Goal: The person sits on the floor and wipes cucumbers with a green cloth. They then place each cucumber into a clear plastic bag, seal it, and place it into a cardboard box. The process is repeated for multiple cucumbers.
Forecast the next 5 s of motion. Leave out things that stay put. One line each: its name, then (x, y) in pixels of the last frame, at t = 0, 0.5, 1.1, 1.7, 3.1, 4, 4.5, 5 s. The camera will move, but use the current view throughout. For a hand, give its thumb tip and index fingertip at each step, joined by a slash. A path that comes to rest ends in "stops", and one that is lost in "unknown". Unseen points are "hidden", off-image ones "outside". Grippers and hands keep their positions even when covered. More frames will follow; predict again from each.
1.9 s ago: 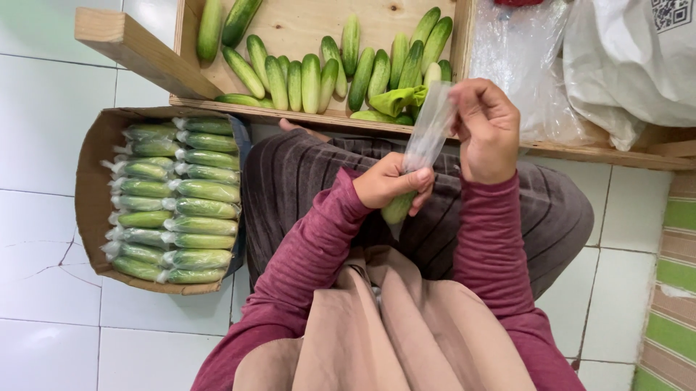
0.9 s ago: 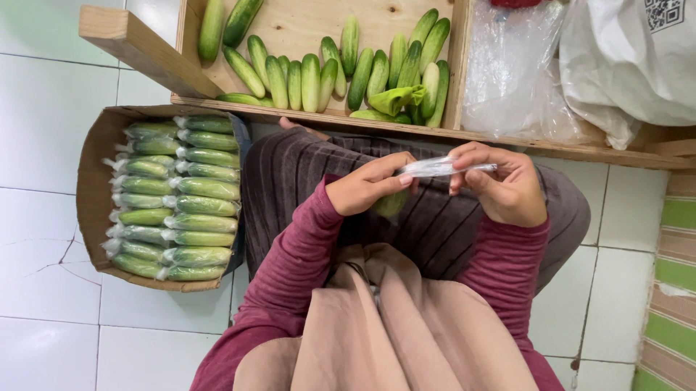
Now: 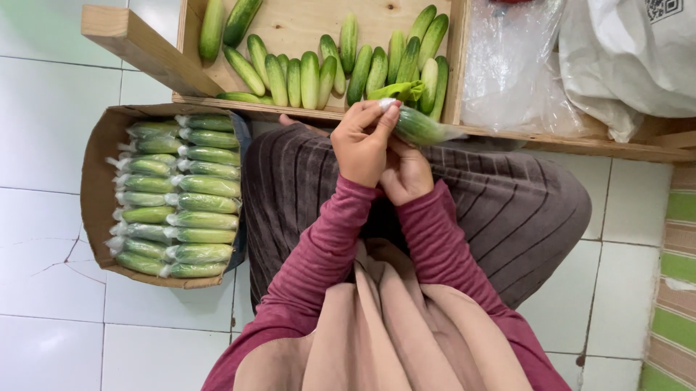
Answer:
cucumber in a clear plastic bag: (418, 126) (402, 124) (399, 127) (414, 161) (410, 174) (396, 179) (400, 184) (396, 193)
left hand: (398, 106)/(396, 101) (368, 104)/(369, 115) (392, 121)/(389, 122) (420, 153)/(410, 139) (411, 160)/(406, 153) (398, 139)/(400, 128) (396, 144)/(401, 134) (408, 151)/(405, 143)
right hand: (386, 126)/(381, 116) (372, 143)/(379, 139) (393, 131)/(389, 134) (419, 134)/(424, 133) (413, 151)/(417, 138) (403, 152)/(410, 119) (402, 151)/(403, 134) (410, 144)/(408, 139)

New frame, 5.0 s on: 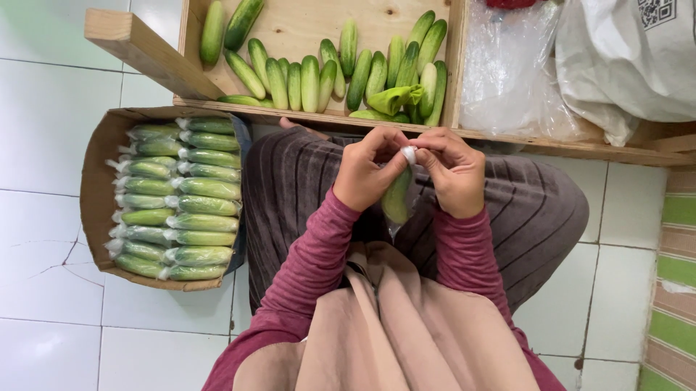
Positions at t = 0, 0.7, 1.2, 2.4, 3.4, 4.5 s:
cucumber in a clear plastic bag: (398, 193) (400, 197) (347, 173) (215, 166) (210, 166) (225, 164)
lime green cloth: (396, 99) (396, 99) (396, 99) (396, 99) (396, 99) (418, 91)
left hand: (410, 152)/(407, 144) (414, 158)/(414, 148) (326, 137)/(316, 119) (240, 189)/(223, 183) (235, 195)/(215, 186) (402, 104)/(401, 84)
right hand: (412, 144)/(410, 139) (419, 139)/(411, 145) (364, 172)/(348, 157) (220, 159)/(224, 150) (224, 162)/(225, 143) (453, 111)/(456, 100)

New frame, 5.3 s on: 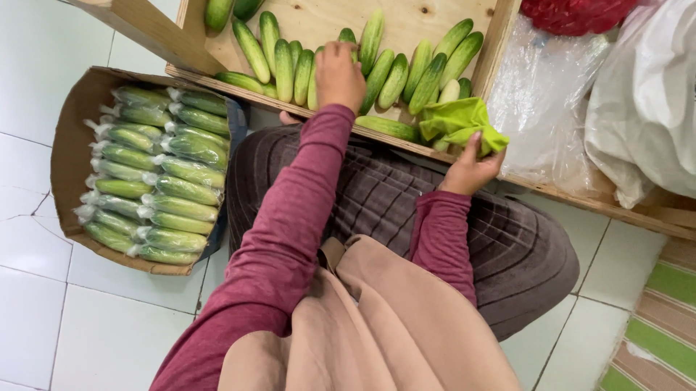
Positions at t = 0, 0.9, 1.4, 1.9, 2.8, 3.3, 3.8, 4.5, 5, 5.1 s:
lime green cloth: (462, 123) (463, 129) (457, 127) (458, 128) (455, 130) (451, 162) (381, 186) (368, 170) (391, 154) (402, 142)
dark green cucumber: (427, 84) (427, 84) (427, 84) (427, 84) (438, 75) (420, 97) (390, 153) (392, 140) (401, 153) (404, 156)
light green cucumber: (335, 80) (405, 97) stops
pale green and white cucumber: (318, 80) (318, 80) (335, 85) (383, 76) (377, 96) stops
left hand: (358, 67)/(355, 48) (408, 92)/(402, 70) (343, 81)/(337, 67) (385, 56)/(374, 44) (442, 88)/(428, 68) (432, 100)/(415, 71) (406, 143)/(413, 144) (383, 126)/(391, 112) (408, 133)/(413, 123) (414, 148)/(417, 130)
right hand: (480, 133)/(490, 130) (479, 135)/(491, 131) (474, 132)/(483, 128) (474, 133)/(484, 130) (469, 135)/(477, 131) (475, 155)/(477, 129) (388, 143)/(398, 114) (380, 146)/(409, 130) (414, 118)/(422, 101) (424, 110)/(427, 104)

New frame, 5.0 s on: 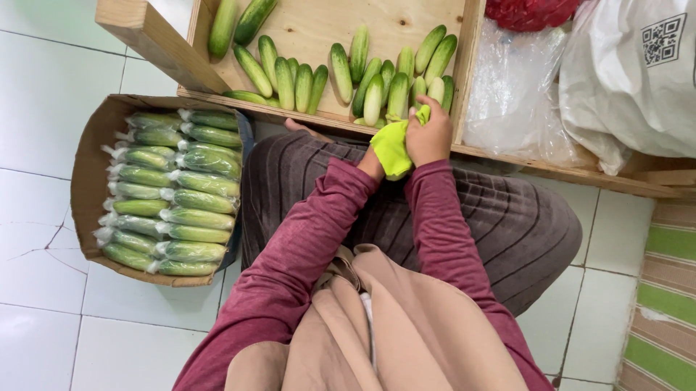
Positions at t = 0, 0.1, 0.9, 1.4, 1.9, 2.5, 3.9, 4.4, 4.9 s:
lime green cloth: (395, 147) (403, 134) (387, 155) (398, 139) (385, 151) (387, 146) (390, 149) (397, 138) (387, 142)
dark green cucumber: (402, 147) (406, 148) (397, 146) (400, 143) (395, 141) (392, 139) (394, 138) (398, 142) (389, 137)
left hand: (406, 129)/(409, 120) (415, 141)/(415, 124) (394, 123)/(403, 116) (394, 122)/(397, 107) (400, 125)/(411, 124) (393, 139)/(400, 133) (395, 119)/(400, 115) (401, 121)/(409, 126) (377, 115)/(384, 113)
right hand: (412, 109)/(418, 94) (420, 102)/(422, 97) (394, 121)/(400, 97) (415, 107)/(430, 84) (396, 118)/(407, 92) (387, 123)/(388, 103) (394, 126)/(423, 99) (411, 110)/(413, 103) (386, 135)/(398, 106)

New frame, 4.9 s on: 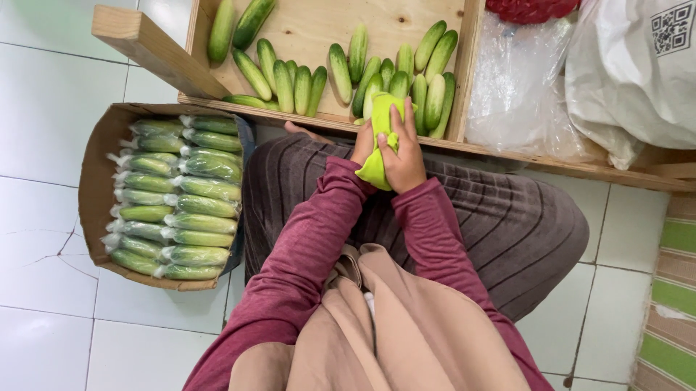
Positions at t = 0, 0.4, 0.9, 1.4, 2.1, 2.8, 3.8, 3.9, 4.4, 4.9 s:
lime green cloth: (382, 141) (389, 144) (392, 146) (380, 132) (371, 132) (379, 150) (370, 133) (368, 133) (385, 149) (381, 132)
dark green cucumber: (385, 136) (394, 143) (395, 143) (378, 130) (373, 125) (385, 142) (372, 129) (371, 127) (389, 144) (382, 126)
left hand: (375, 114)/(382, 111) (395, 125)/(401, 124) (395, 122)/(402, 123) (382, 122)/(388, 122) (366, 116)/(376, 116) (388, 130)/(393, 129) (363, 119)/(373, 119) (362, 120)/(373, 120) (386, 129)/(390, 134) (377, 120)/(389, 119)
right hand: (381, 135)/(392, 105) (408, 113)/(405, 102) (410, 114)/(407, 102) (376, 136)/(379, 113) (359, 154)/(378, 121) (384, 125)/(397, 103) (364, 152)/(370, 127) (362, 156)/(367, 132) (398, 120)/(407, 102) (378, 132)/(388, 106)

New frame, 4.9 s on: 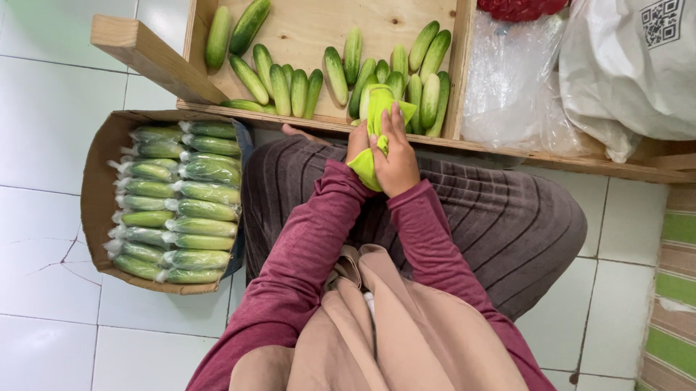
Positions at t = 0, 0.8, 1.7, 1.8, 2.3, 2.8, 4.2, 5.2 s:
lime green cloth: (376, 135) (388, 143) (373, 144) (375, 137) (384, 133) (372, 124) (422, 119) (422, 119)
dark green cucumber: (378, 128) (391, 143) (371, 125) (374, 124) (386, 125) (373, 120) (491, 171) (503, 172)
left hand: (373, 123)/(386, 122) (386, 127)/(389, 130) (356, 106)/(362, 106) (362, 102)/(369, 102) (385, 113)/(387, 110) (365, 117)/(365, 109) (487, 131)/(490, 143) (493, 125)/(490, 121)
right hand: (374, 135)/(383, 109) (404, 116)/(405, 102) (366, 155)/(384, 130) (365, 152)/(385, 125) (390, 121)/(403, 101) (374, 137)/(382, 110) (503, 157)/(516, 145) (509, 159)/(515, 150)

